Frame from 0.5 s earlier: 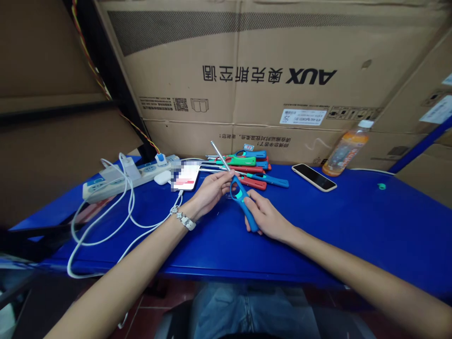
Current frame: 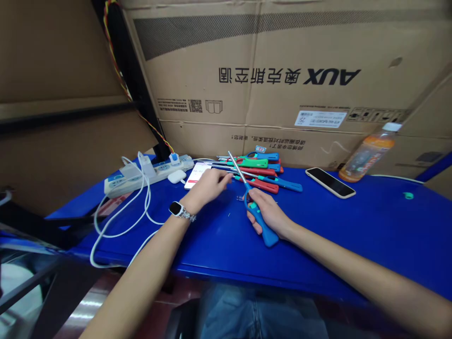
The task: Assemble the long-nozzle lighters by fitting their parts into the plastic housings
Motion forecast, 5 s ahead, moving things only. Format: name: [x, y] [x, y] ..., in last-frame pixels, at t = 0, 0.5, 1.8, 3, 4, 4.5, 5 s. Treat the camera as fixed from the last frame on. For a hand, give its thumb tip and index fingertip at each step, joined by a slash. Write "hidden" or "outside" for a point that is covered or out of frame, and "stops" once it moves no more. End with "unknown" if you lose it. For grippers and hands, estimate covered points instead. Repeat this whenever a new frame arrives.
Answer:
blue long-nozzle lighter: [251, 202] [254, 207] [270, 216] [260, 222] [270, 197] [281, 181] [270, 176]
small green nozzle collar: hidden [218, 186] [246, 163] [240, 165] hidden hidden hidden
left hand: [234, 178]/[229, 189] [217, 190]/[221, 188] [243, 159]/[251, 157] [237, 150]/[243, 165] [273, 175]/[279, 176] [288, 194]/[282, 198] [279, 183]/[274, 186]
right hand: [248, 189]/[243, 195] [247, 192]/[246, 197] [260, 192]/[259, 203] [249, 194]/[250, 206] unknown

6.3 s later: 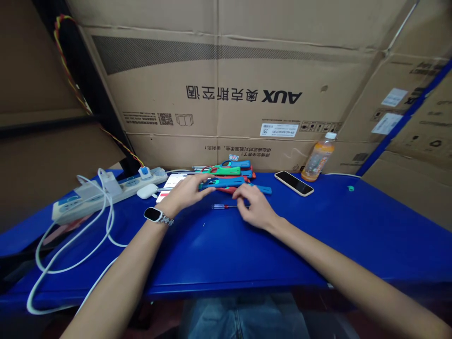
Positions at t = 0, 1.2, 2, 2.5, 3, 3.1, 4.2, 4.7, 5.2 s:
blue long-nozzle lighter: [210, 184] [218, 204] [214, 206] [210, 206] [204, 209] stops
small clear-handled screwdriver: [227, 206] [237, 201] [239, 198] [250, 191] [251, 190] [251, 190] [249, 189] [241, 183] [240, 184]
left hand: [216, 189]/[217, 178] [227, 211]/[223, 204] [222, 212]/[221, 204] [221, 215]/[220, 200] [225, 213]/[227, 205] [229, 213]/[229, 203] [234, 202]/[234, 206] [233, 213]/[234, 203] [233, 213]/[235, 204]
right hand: [240, 198]/[235, 199] [236, 195]/[240, 193] [241, 188]/[246, 189] [252, 181]/[258, 180] [254, 180]/[260, 179] [254, 180]/[260, 179] [251, 183]/[253, 181] [238, 180]/[238, 175] [237, 180]/[235, 174]

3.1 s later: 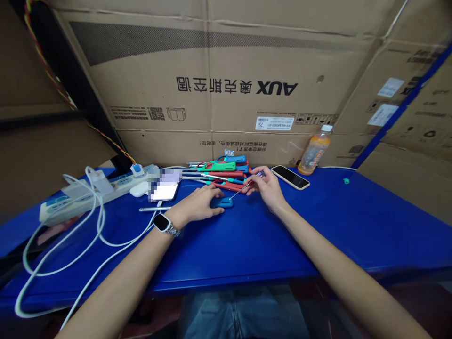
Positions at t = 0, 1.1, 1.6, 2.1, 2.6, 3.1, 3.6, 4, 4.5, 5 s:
small clear-handled screwdriver: [246, 185] [243, 184] [235, 178] [234, 179] [232, 177] [233, 177] [233, 176] [234, 176] stops
left hand: [224, 209]/[225, 198] [229, 198]/[229, 201] [229, 209]/[230, 198] [229, 208]/[231, 199] [229, 208]/[231, 199] [229, 208]/[231, 200] [229, 208]/[231, 201] [224, 185]/[226, 178] [243, 165]/[237, 165] [239, 170]/[242, 171]
right hand: [248, 175]/[255, 173] [246, 177]/[247, 176] [232, 175]/[232, 170] [231, 175]/[229, 169] [225, 175]/[228, 174] [225, 173]/[232, 175] [226, 173]/[231, 174] [225, 174]/[228, 174] [228, 175]/[231, 174] [230, 179]/[228, 177]

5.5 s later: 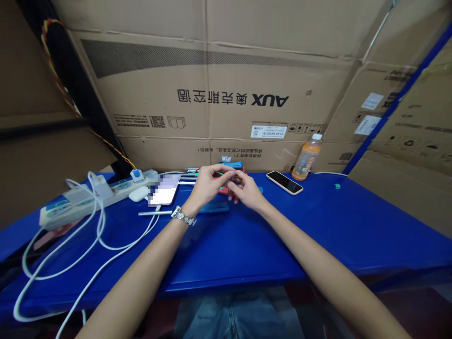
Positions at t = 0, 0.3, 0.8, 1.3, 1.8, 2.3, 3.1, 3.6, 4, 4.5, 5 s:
left hand: [236, 173]/[236, 175] [236, 173]/[232, 171] [234, 175]/[242, 166] [237, 176]/[238, 177] [238, 175]/[235, 176] [233, 176]/[239, 177] [235, 176]/[233, 172] [231, 178]/[236, 173] [225, 210]/[225, 205] stops
right hand: [224, 181]/[227, 179] [224, 182]/[231, 183] [225, 186]/[227, 176] [225, 184]/[232, 181] [224, 183]/[230, 182] [229, 184]/[227, 183] [224, 183]/[233, 184] [227, 184]/[226, 179] [222, 183]/[236, 184] [231, 175]/[226, 177] [226, 175]/[229, 174]

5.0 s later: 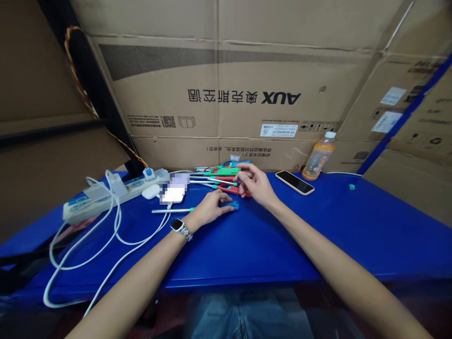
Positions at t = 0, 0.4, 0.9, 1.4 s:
blue long-nozzle lighter: [207, 208] [206, 207] [213, 199] [230, 170]
small clear-handled screwdriver: [239, 181] [242, 179] [255, 216] [252, 217]
left hand: [236, 207]/[234, 203] [234, 210]/[233, 201] [222, 205]/[224, 198] [240, 175]/[246, 166]
right hand: [237, 173]/[239, 173] [238, 171]/[250, 173] [242, 201]/[244, 204] [245, 176]/[239, 165]

